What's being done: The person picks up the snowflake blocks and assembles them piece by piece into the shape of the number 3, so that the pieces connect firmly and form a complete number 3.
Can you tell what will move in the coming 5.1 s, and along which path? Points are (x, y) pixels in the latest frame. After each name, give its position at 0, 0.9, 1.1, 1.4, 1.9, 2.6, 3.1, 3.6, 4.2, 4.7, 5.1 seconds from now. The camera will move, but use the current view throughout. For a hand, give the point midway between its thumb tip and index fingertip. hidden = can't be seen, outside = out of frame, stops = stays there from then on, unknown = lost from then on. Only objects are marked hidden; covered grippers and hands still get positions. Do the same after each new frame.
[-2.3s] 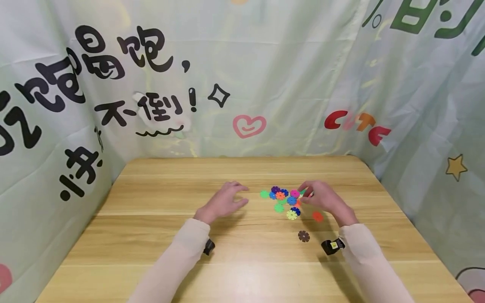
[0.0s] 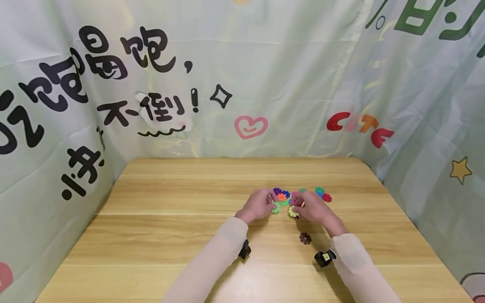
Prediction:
light green snowflake block: (275, 209) (261, 203) (262, 204) (260, 205) (260, 206) (256, 204) (250, 203) (243, 201) (237, 202) (237, 197) (217, 188)
pale yellow snowflake block: (293, 212) (275, 200) (272, 201) (269, 202) (266, 202) (260, 200) (258, 201) (249, 201) (245, 204) (244, 199) (223, 189)
light green snowflake block: (266, 196) (266, 196) (266, 196) (266, 196) (266, 196) (266, 196) (266, 196) (266, 196) (265, 196) (261, 196) (226, 201)
left hand: (281, 206) (266, 202) (266, 203) (265, 205) (263, 204) (260, 202) (261, 202) (251, 203) (247, 205) (246, 200) (225, 190)
right hand: (296, 210) (279, 200) (277, 202) (273, 204) (271, 204) (267, 203) (263, 199) (271, 192) (267, 196) (263, 198) (244, 199)

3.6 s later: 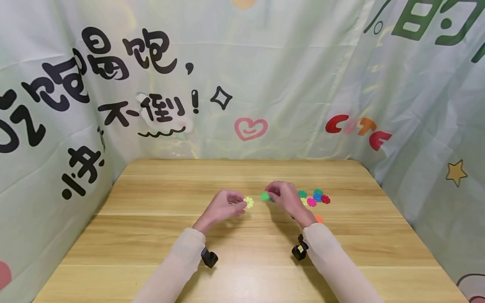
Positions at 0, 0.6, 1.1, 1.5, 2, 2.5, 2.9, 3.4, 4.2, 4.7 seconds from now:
light green snowflake block: (242, 202) (237, 202) (237, 198) (216, 188) (204, 190) (215, 195) (217, 200) (223, 200) (228, 197) (230, 202)
pale yellow snowflake block: (249, 202) (244, 205) (243, 199) (223, 189) (212, 192) (220, 194) (224, 194) (228, 192) (233, 190) (235, 197)
light green snowflake block: (265, 196) (264, 197) (261, 197) (226, 202) (227, 204) (229, 193) (231, 191) (235, 191) (239, 187) (240, 191)
left hand: (251, 204) (246, 206) (245, 201) (225, 190) (214, 193) (221, 194) (224, 192) (229, 192) (235, 191) (239, 192)
right hand: (270, 193) (266, 197) (263, 199) (243, 200) (228, 207) (231, 194) (234, 192) (238, 191) (243, 188) (245, 191)

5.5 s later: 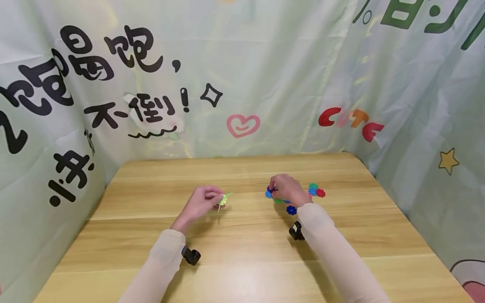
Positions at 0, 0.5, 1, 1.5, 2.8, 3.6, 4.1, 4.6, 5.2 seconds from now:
light green snowflake block: (220, 208) (221, 210) (222, 210) (224, 212) (225, 213) (227, 215) (224, 208) stops
pale yellow snowflake block: (224, 200) (225, 202) (226, 203) (229, 204) (229, 205) (231, 208) (228, 201) stops
light green snowflake block: (228, 194) (229, 196) (230, 198) (234, 199) (234, 200) (235, 202) (233, 196) stops
orange snowflake block: (272, 192) (269, 191) (252, 192) (245, 195) (242, 196) (243, 198) (244, 193) stops
left hand: (227, 197) (229, 198) (230, 200) (233, 201) (234, 201) (235, 203) (233, 196) stops
right hand: (275, 195) (271, 193) (253, 190) (245, 193) (243, 193) (244, 195) (246, 190) stops

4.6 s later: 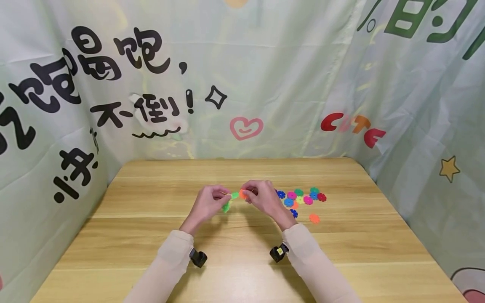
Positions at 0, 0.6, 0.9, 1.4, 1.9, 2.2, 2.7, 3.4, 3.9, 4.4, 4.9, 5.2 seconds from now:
light green snowflake block: (226, 208) (224, 209) (224, 208) (224, 208) (226, 204) (226, 198) (231, 189) (233, 191) (233, 193) (232, 193) (229, 202) (223, 204)
pale yellow snowflake block: (229, 200) (229, 201) (230, 200) (229, 200) (227, 196) (225, 190) (225, 184) (227, 186) (227, 188) (227, 186) (232, 195) (229, 198)
light green snowflake block: (235, 195) (236, 196) (237, 196) (236, 196) (233, 191) (226, 183) (221, 178) (223, 181) (223, 182) (225, 180) (237, 189) (235, 195)
orange snowflake block: (244, 194) (243, 194) (244, 194) (244, 195) (244, 194) (241, 196) (239, 194) (241, 193) (240, 196) (236, 198) (227, 210) (219, 211)
left hand: (235, 197) (234, 197) (233, 196) (233, 197) (231, 195) (227, 189) (225, 185) (229, 187) (228, 190) (229, 186) (237, 192) (235, 194)
right hand: (245, 193) (245, 193) (245, 193) (245, 193) (245, 193) (243, 195) (243, 192) (244, 189) (242, 191) (240, 194) (244, 204) (266, 193)

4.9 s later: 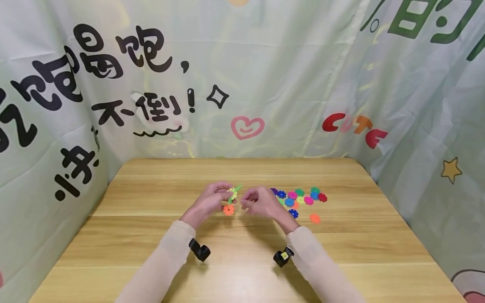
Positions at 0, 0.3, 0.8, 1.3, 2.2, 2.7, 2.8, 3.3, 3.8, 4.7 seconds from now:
light green snowflake block: (230, 202) (223, 203) (223, 208) (225, 211) (227, 211) (227, 211) (227, 210) (225, 207) (227, 209) (230, 215)
pale yellow snowflake block: (233, 194) (229, 198) (230, 202) (230, 206) (232, 206) (233, 205) (233, 204) (231, 202) (233, 203) (233, 208)
light green snowflake block: (238, 189) (236, 194) (237, 199) (237, 203) stops
orange snowflake block: (228, 210) (220, 210) (219, 214) (220, 216) (221, 217) (221, 217) (222, 216) (220, 213) (222, 214) (228, 223)
light blue snowflake block: (272, 198) (271, 198) (270, 198) (269, 199) (255, 202) (247, 202) stops
left hand: (238, 191) (236, 194) (241, 198) (241, 203) (241, 203) (240, 201) (240, 201) (239, 198) (241, 199) (247, 204)
right hand: (245, 203) (267, 193) (276, 203) (273, 200) (258, 199) (251, 201) stops

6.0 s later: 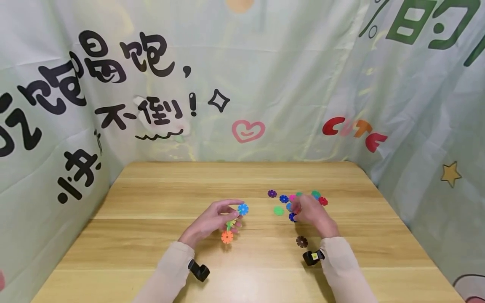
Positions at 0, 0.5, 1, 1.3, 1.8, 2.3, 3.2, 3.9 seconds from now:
orange snowflake block: (227, 237) (227, 239) (228, 239) (228, 239) (231, 241) (235, 242) stops
dark blue snowflake block: (293, 217) (291, 219) (290, 223) (290, 221) (284, 217) (262, 209) (254, 211) (243, 207)
right hand: (296, 217) (296, 220) (292, 222) (292, 225) (286, 218) (266, 212) (257, 215) (270, 220)

